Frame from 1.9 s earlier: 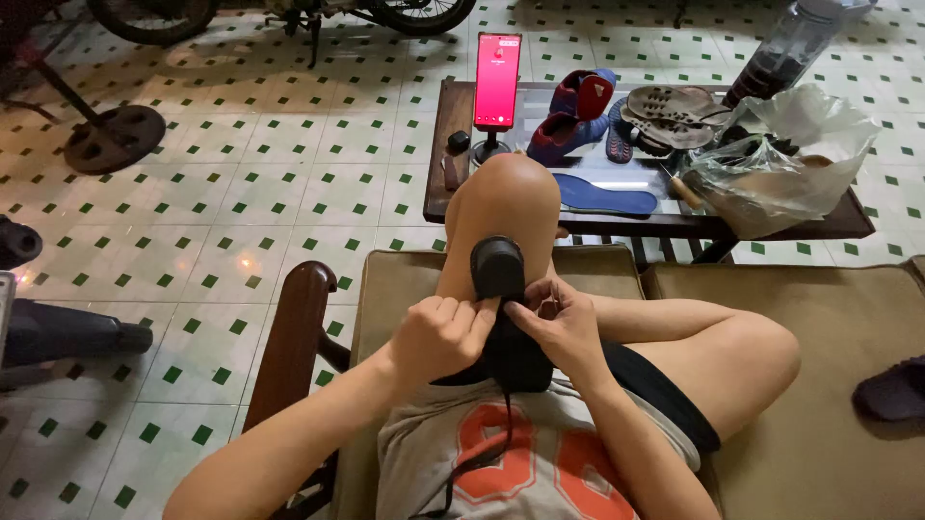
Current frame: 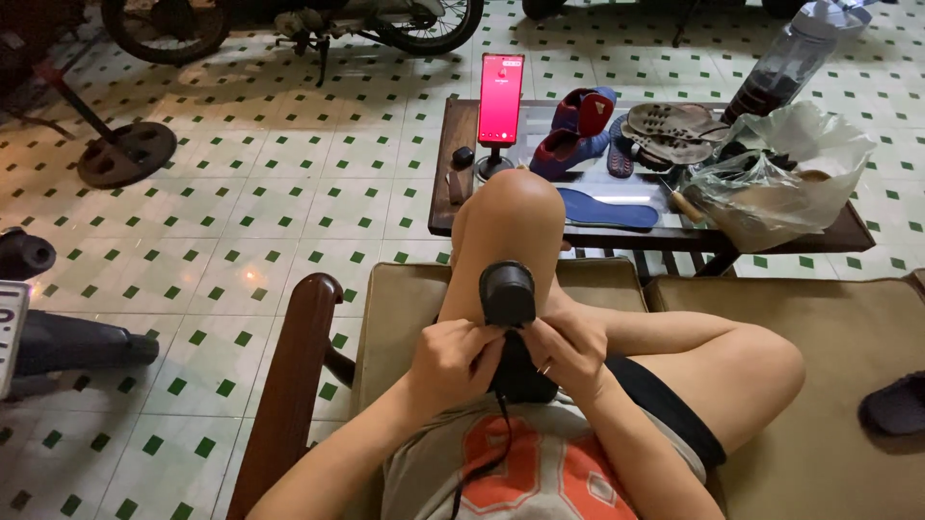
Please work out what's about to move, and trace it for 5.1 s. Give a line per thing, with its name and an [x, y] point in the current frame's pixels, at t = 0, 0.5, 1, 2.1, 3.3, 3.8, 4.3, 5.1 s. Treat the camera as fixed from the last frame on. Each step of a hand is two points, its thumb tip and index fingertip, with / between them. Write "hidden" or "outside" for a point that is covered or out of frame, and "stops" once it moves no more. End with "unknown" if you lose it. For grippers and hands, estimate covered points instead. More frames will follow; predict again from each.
black shoelace: [499, 451] [497, 452] [496, 448] [494, 434] [533, 416] [541, 427] [547, 436] [556, 445]
left hand: [508, 336]/[506, 332] [491, 327]/[496, 326] [497, 314]/[487, 336] [498, 312]/[485, 328] [499, 319]/[492, 321] [513, 318]/[496, 325] [514, 314]/[498, 323] [505, 322]/[497, 326]
right hand: [554, 329]/[550, 328] [524, 324]/[520, 323] [531, 329]/[524, 326] [514, 321]/[515, 315] [557, 396]/[503, 301] unknown

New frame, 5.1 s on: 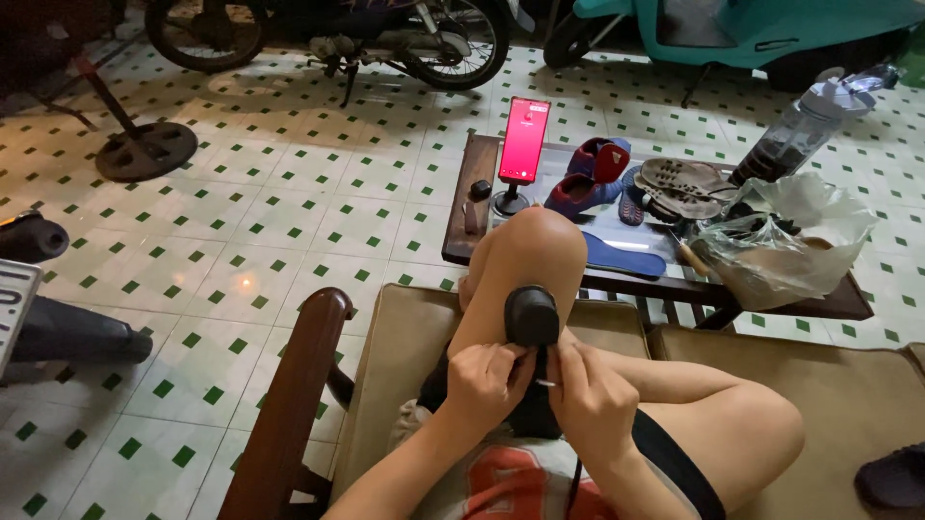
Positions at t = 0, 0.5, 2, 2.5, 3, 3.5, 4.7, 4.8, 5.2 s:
black shoelace: [575, 480] [525, 363] [537, 387] [556, 381] [537, 377] hidden hidden hidden hidden
metal tweezers: [545, 383] hidden hidden hidden hidden hidden [567, 385] [571, 381] hidden
left hand: [531, 352]/[521, 355] [523, 353]/[523, 350] [536, 369]/[533, 377] [535, 358]/[532, 368] [537, 359]/[536, 363] [533, 365]/[535, 364] [531, 351]/[518, 365] stops
right hand: [555, 352]/[556, 341] [541, 371]/[537, 363] [558, 403]/[550, 398] [539, 376]/[547, 369] [541, 424]/[521, 397] [547, 351]/[548, 342] [564, 359]/[549, 342] [561, 353]/[551, 341] [572, 339]/[564, 322]

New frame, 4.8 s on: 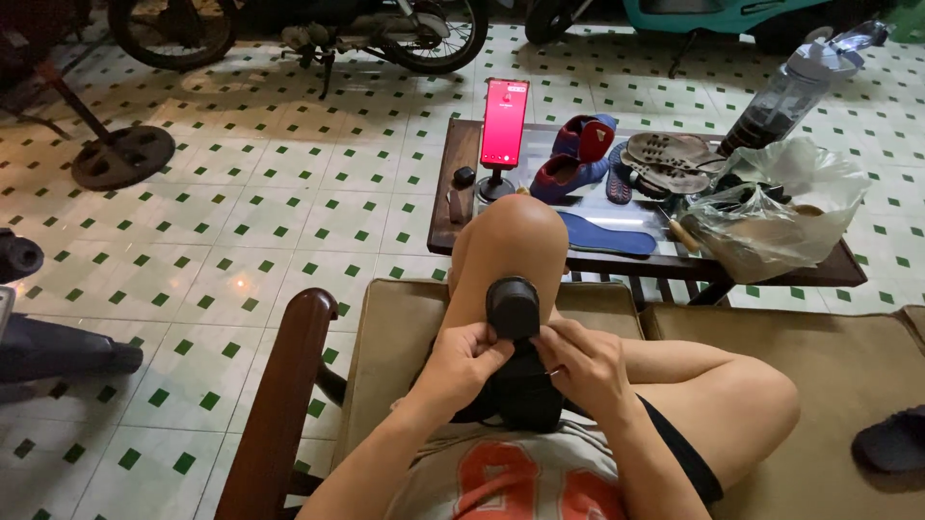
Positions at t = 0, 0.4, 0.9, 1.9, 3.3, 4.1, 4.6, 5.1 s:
black shoelace: hidden hidden hidden hidden [523, 348] [522, 355] [520, 362] [491, 454]
left hand: [512, 343]/[503, 358] [506, 344]/[505, 356] [501, 352]/[510, 358] [510, 338]/[502, 350] [511, 331]/[504, 343] [517, 339]/[504, 362] [524, 348]/[511, 359] [527, 354]/[528, 356]
right hand: [543, 343]/[533, 331] [554, 328]/[545, 311] [525, 320]/[532, 295] [544, 319]/[541, 300] [537, 356]/[536, 363] [573, 372]/[588, 380] [911, 484]/[869, 438] unknown

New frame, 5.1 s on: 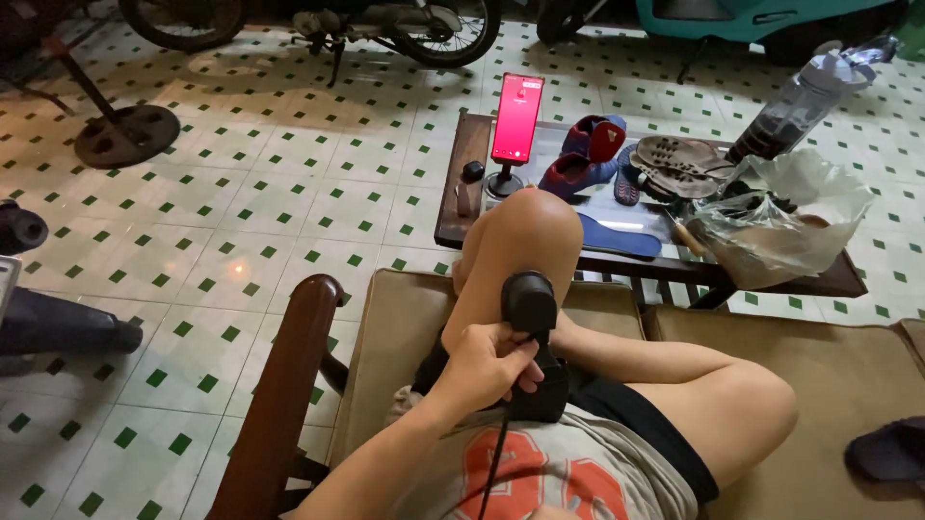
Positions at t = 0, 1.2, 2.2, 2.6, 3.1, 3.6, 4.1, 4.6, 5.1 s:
black shoelace: [499, 445] [438, 433] [466, 425] [474, 428] [469, 432] [466, 438] [446, 434] [461, 435] [460, 440]
left hand: [538, 349]/[538, 351] [498, 355]/[513, 352] [509, 340]/[519, 358] [515, 345]/[522, 358] [500, 340]/[509, 359] [519, 341]/[513, 360] [512, 356]/[510, 357] [515, 350]/[515, 366] [522, 376]/[521, 367]

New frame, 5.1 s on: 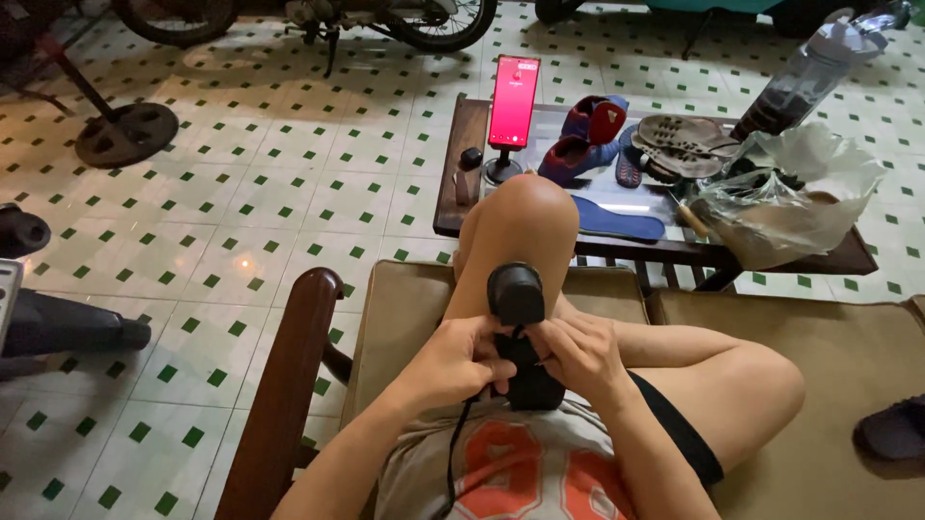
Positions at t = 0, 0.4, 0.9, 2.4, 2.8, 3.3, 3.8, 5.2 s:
black shoe: [523, 335] [519, 337] [523, 337] [513, 337] [510, 337] [519, 342] [521, 343] [531, 274]
left hand: [518, 365]/[517, 357] [500, 334]/[495, 362] [508, 347]/[512, 349] [500, 332]/[490, 328] [502, 335]/[490, 334] [507, 339]/[497, 345] [514, 342]/[499, 351] [511, 336]/[500, 340]
right hand: [541, 335]/[534, 331] [533, 334]/[522, 328] [543, 335]/[528, 330] [523, 332]/[521, 331] [520, 332]/[520, 335] [527, 349]/[531, 337] [527, 350]/[524, 343] [464, 377]/[511, 392]

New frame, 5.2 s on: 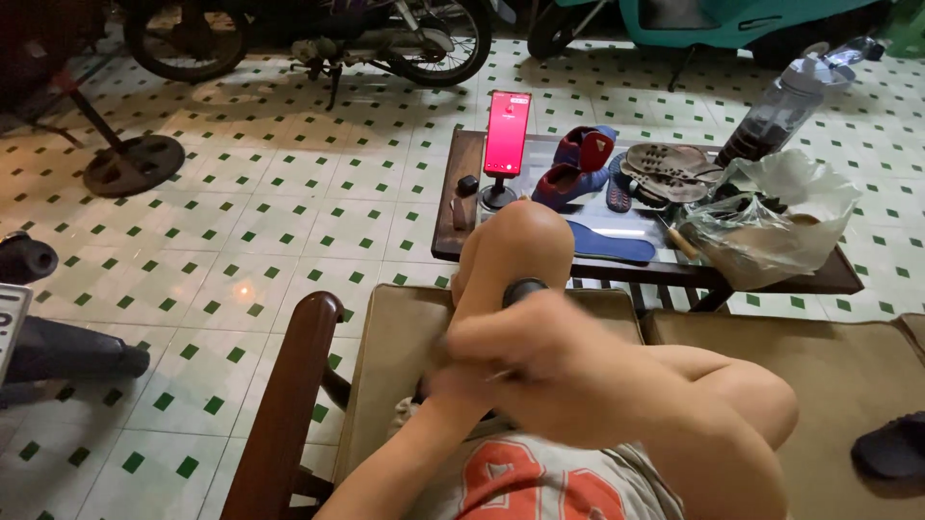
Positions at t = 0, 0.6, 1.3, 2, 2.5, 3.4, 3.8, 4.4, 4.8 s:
black shoe: [523, 293] [520, 351] [523, 350] [522, 349] [522, 349] [524, 350] [521, 350] [512, 348] [512, 348]
black shoelace: hidden [426, 422] [441, 400] [413, 454] [411, 472] [414, 472] [413, 473] [411, 476] [410, 468]
metal tweezers: [500, 376] [471, 507] hidden hidden hidden [574, 367] [583, 358] [504, 367] [498, 378]
left hand: [505, 354]/[495, 357] [494, 328]/[490, 338] [494, 334]/[492, 342] [485, 324]/[485, 335] [488, 329]/[493, 350] [500, 349]/[488, 367] [501, 352]/[497, 364] [488, 354]/[481, 367] [488, 354]/[480, 368]
right hand: [456, 378]/[499, 392] [466, 421]/[460, 430] [529, 337]/[542, 324] [544, 333]/[541, 321] [538, 338]/[539, 327] [557, 376]/[556, 374] [565, 365]/[558, 362] [522, 338]/[510, 342] [513, 344]/[516, 347]

